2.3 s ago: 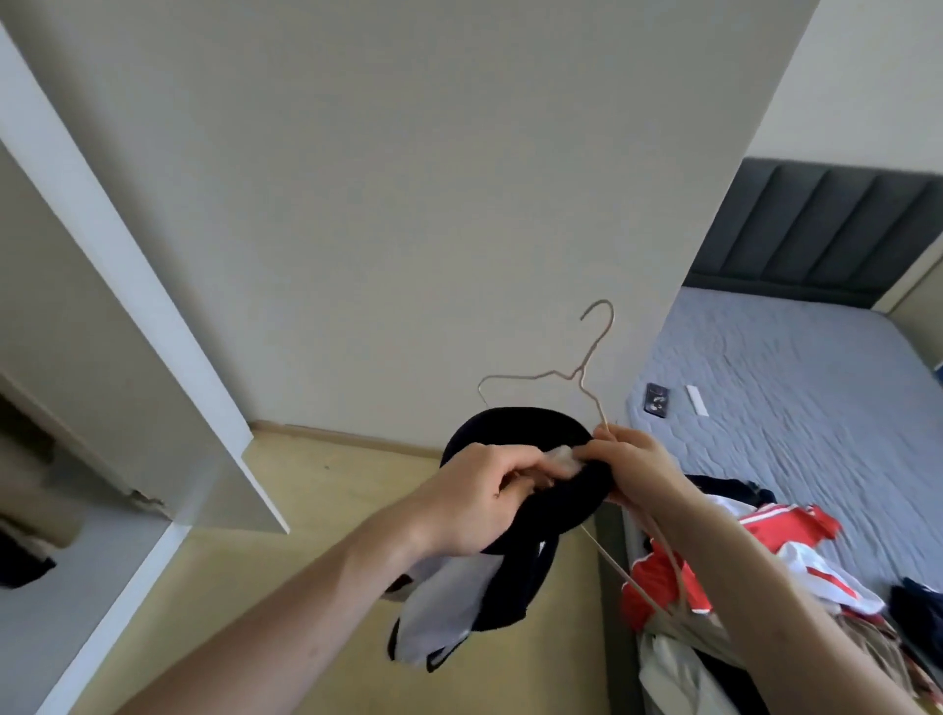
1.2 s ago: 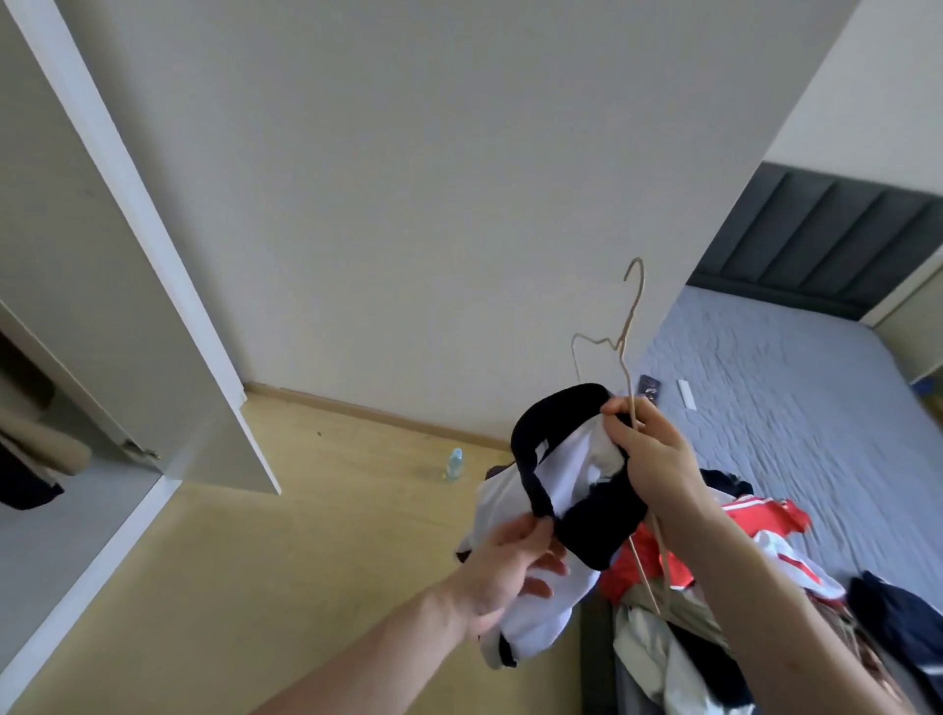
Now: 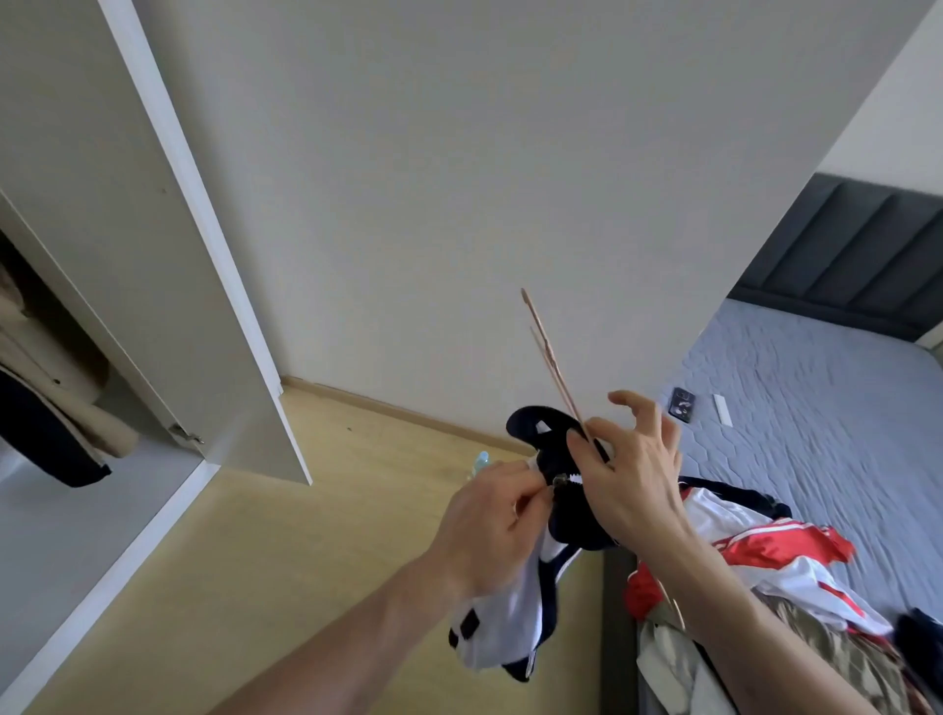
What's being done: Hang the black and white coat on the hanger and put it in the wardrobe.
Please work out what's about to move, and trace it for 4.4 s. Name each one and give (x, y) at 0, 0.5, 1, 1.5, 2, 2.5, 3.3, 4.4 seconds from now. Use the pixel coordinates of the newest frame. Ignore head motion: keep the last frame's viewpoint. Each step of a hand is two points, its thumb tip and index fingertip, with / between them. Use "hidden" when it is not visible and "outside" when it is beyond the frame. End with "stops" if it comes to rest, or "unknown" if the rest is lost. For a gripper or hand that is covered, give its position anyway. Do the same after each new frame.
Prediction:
black and white zip jacket: (542, 560) (543, 526) (550, 542) (531, 565) (449, 497) (393, 463) (517, 428) (462, 446)
rose gold metal hanger: (572, 405) (611, 375) (702, 288) (578, 387) (659, 427) (601, 430) (656, 365) (598, 326)
left hand: (545, 483)/(538, 517) (550, 458)/(535, 490) (455, 510)/(431, 526) (558, 448)/(540, 447) (449, 361)/(443, 386) (422, 294)/(412, 319) (555, 347)/(577, 327) (477, 235)/(453, 240)
right hand: (571, 433)/(567, 454) (594, 411)/(604, 456) (679, 342)/(682, 383) (577, 403)/(590, 441) (715, 429)/(685, 433) (652, 422)/(632, 435) (642, 377)/(646, 445) (663, 446)/(668, 447)

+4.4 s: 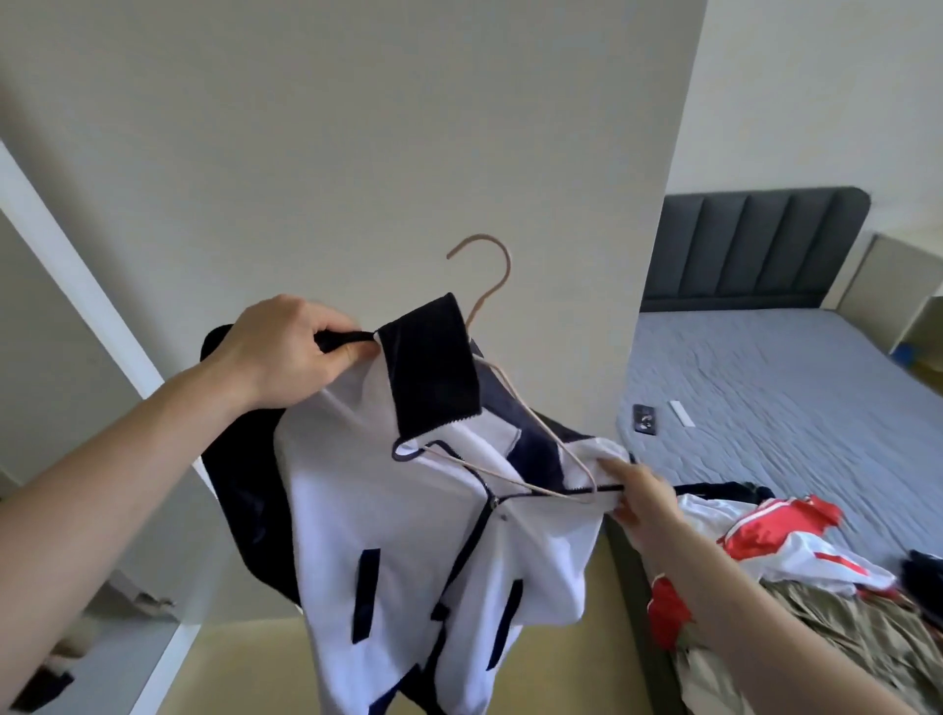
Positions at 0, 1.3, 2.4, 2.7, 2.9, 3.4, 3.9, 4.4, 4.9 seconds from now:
black and white zip jacket: (413, 523) (456, 501) (421, 416) (412, 439) (405, 451) (402, 496) (458, 538) (472, 539) (459, 568)
rose gold metal hanger: (494, 383) (472, 353) (410, 233) (373, 245) (365, 258) (354, 308) (454, 358) (484, 367) (511, 404)
left hand: (368, 339)/(355, 346) (350, 357)/(318, 383) (350, 321)/(305, 350) (317, 334)/(279, 379) (305, 350)/(266, 392) (374, 481)/(379, 456) (457, 482)/(445, 474) (475, 485)/(443, 475) (450, 484)/(438, 496)
right hand: (598, 466)/(602, 466) (623, 356)/(621, 361) (442, 469)/(445, 460) (427, 485)/(430, 487) (426, 503)/(423, 516) (460, 473)/(455, 499) (459, 455)/(457, 474) (469, 483)/(462, 472) (479, 491)/(471, 485)

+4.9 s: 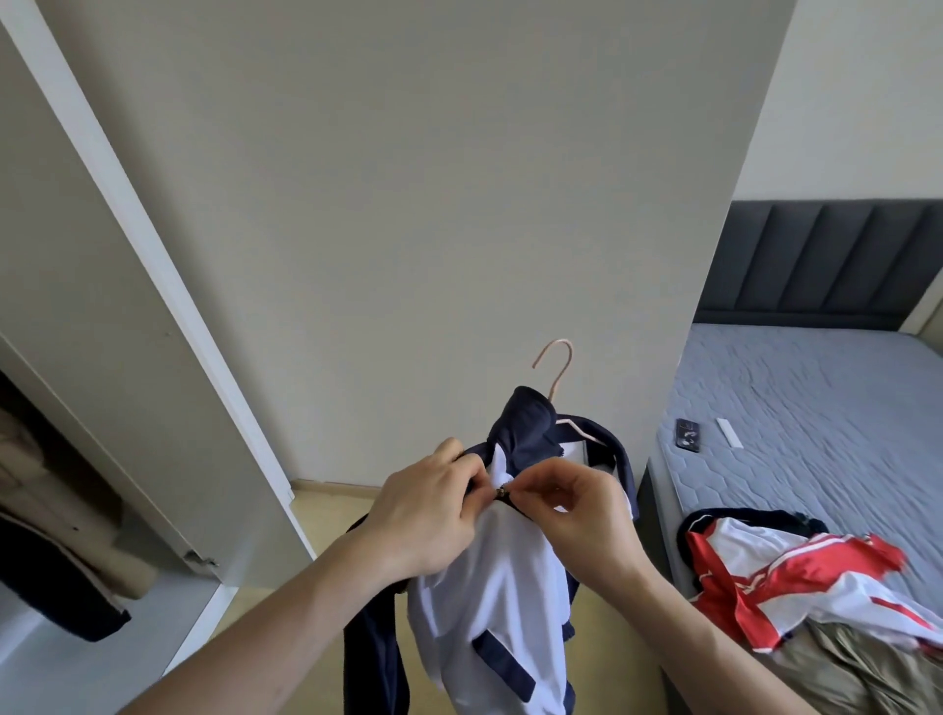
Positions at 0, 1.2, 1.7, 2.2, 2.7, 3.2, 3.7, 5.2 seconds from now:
black and white zip jacket: (494, 568) (472, 563) (502, 574) (544, 618) (532, 616) (511, 604) (478, 569) (422, 474)
rose gold metal hanger: (557, 410) (576, 441) (505, 411) (582, 445) (570, 438) (561, 434) (563, 411) (351, 296)
left hand: (489, 483)/(477, 494) (438, 461)/(461, 459) (480, 511)/(486, 513) (567, 509)/(589, 535) (555, 533)/(530, 551) (521, 547)/(503, 557) (480, 469)/(468, 469) (366, 407)/(367, 414)
right hand: (518, 493)/(511, 487) (537, 560)/(551, 542) (564, 541)/(561, 526) (561, 545)/(573, 519) (582, 554)/(582, 523) (570, 538)/(573, 515) (559, 554)/(561, 526) (470, 485)/(478, 489)

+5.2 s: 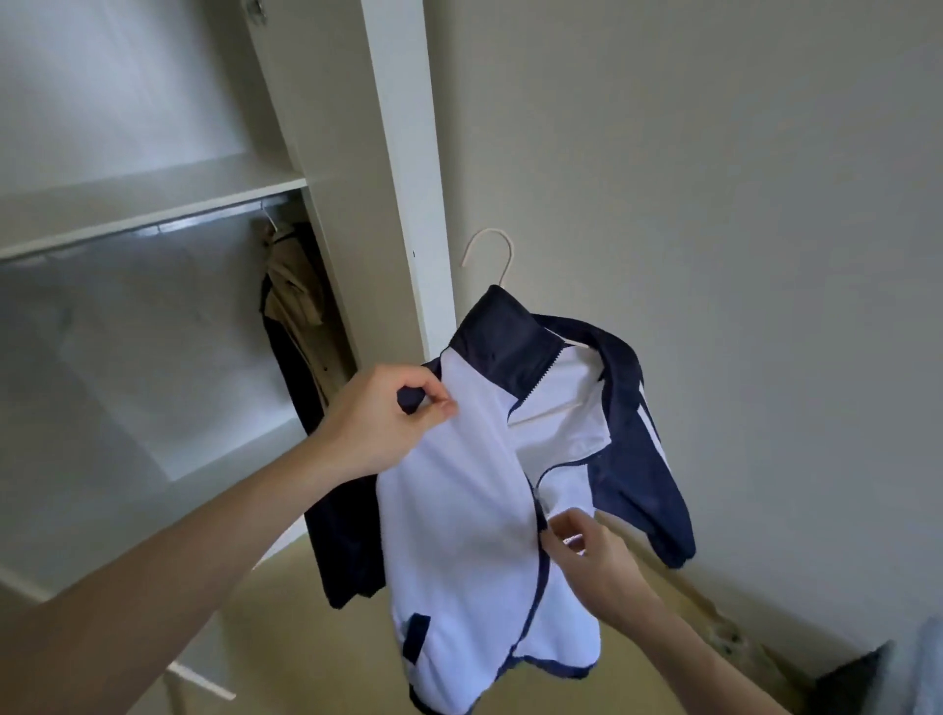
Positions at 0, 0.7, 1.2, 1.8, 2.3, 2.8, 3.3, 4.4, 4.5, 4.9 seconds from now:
black and white zip jacket: (486, 494) (255, 363) (231, 309) (236, 290) (225, 297) (220, 280) (232, 279) (220, 266) stops
rose gold metal hanger: (501, 280) (305, 268) (225, 261) (221, 253) (230, 244) hidden hidden hidden hidden hidden
left hand: (453, 402)/(451, 409) (244, 317)/(242, 321) (190, 292)/(190, 291) (200, 266)/(205, 264) (102, 202)/(103, 188) (107, 201)/(99, 201) (110, 204)/(102, 206) stops
right hand: (543, 531)/(549, 542) (374, 300)/(368, 307) (303, 272)/(303, 292) (268, 282)/(276, 299) (259, 284)/(257, 294) (247, 247)/(245, 255) (256, 247)/(258, 253) (191, 292)/(201, 296) (185, 292)/(196, 299) (181, 297)/(182, 304)

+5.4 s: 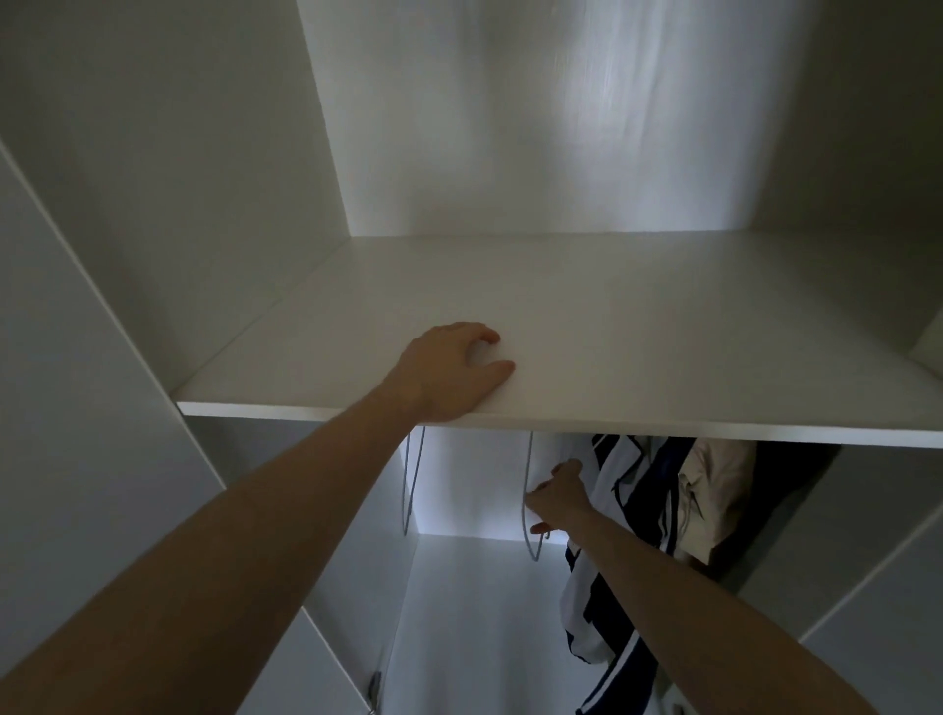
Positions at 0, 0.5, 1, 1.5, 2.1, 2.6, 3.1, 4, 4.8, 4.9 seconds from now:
white wire hanger: (529, 494) (537, 496) (545, 502) (526, 481) (515, 506) (518, 518) (524, 504) (473, 536) (488, 573) (500, 574)
white wire hanger: (542, 531) (557, 491) (572, 488) (522, 456) (571, 473) (565, 492) (543, 488) (534, 546) (552, 498) (558, 499)
left hand: (509, 360)/(496, 337) (507, 360)/(495, 335) (509, 409)/(509, 393) (550, 531)/(553, 532) (462, 537)/(480, 541) (464, 515)/(489, 520) (484, 548)/(497, 576) (420, 638)/(426, 680) (416, 642)/(434, 686) (415, 646)/(431, 693)
right hand: (529, 497)/(550, 471) (546, 502)/(562, 458) (546, 498)/(574, 454) (531, 498)/(543, 487) (581, 502)/(579, 486) (564, 493)/(555, 483) (535, 521)/(528, 519) (553, 578)/(549, 575) (570, 504)/(559, 489) (576, 514)/(564, 505)

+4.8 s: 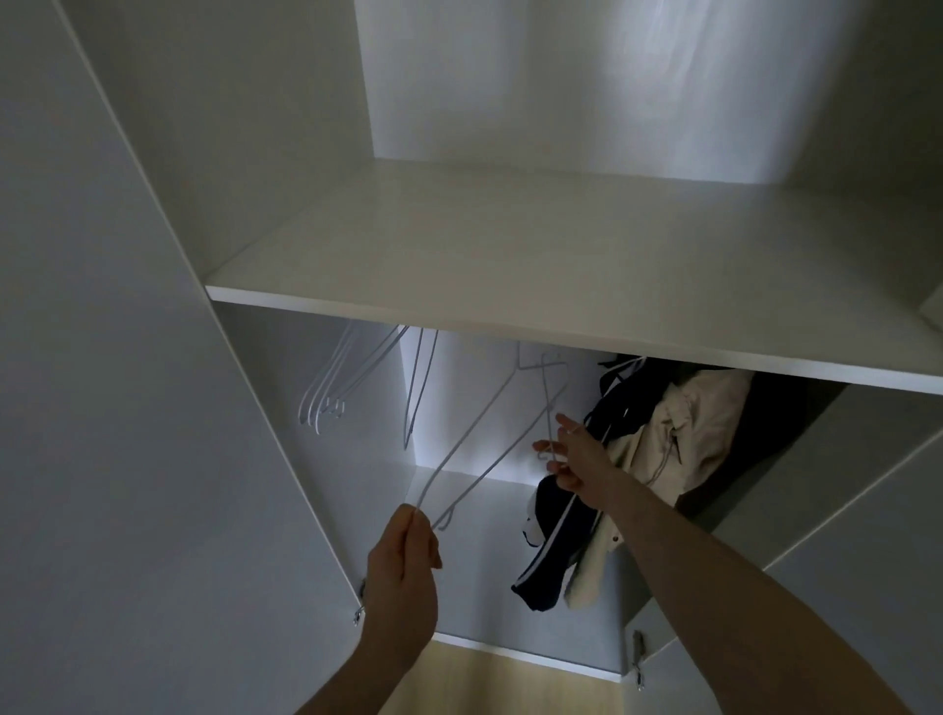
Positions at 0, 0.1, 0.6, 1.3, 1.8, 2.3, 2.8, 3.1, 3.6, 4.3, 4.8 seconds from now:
black and white zip jacket: (578, 501) (578, 501) (578, 501) (578, 501) (578, 501) (578, 501) (578, 501) (578, 501) (549, 434) (568, 459) (559, 470)
white wire hanger: (491, 431) (498, 434) (501, 432) (528, 401) (501, 410) (522, 385) (539, 421) (536, 415) (540, 404) (533, 386) (540, 424)
white wire hanger: (550, 413) (554, 416) (569, 478) (532, 453) (521, 453) (516, 460) (509, 446) (504, 430) (504, 424) (576, 492) (587, 508)
left hand: (414, 520)/(427, 555) (413, 523)/(424, 560) (417, 509)/(424, 540) (477, 445)/(483, 468) (504, 438)/(510, 458) (471, 409)/(477, 439) (547, 459)/(524, 455) (529, 446)/(512, 449) (528, 431)/(507, 437) (487, 391)/(464, 437) (488, 404)/(474, 447)
right hand: (564, 432)/(556, 420) (568, 442)/(558, 436) (582, 502)/(566, 502) (541, 481)/(546, 465) (544, 450)/(534, 459) (519, 478)/(519, 487) (524, 490)/(518, 493) (571, 444)/(582, 448) (598, 444)/(601, 455) (661, 449)/(666, 459) (655, 433)/(656, 443)

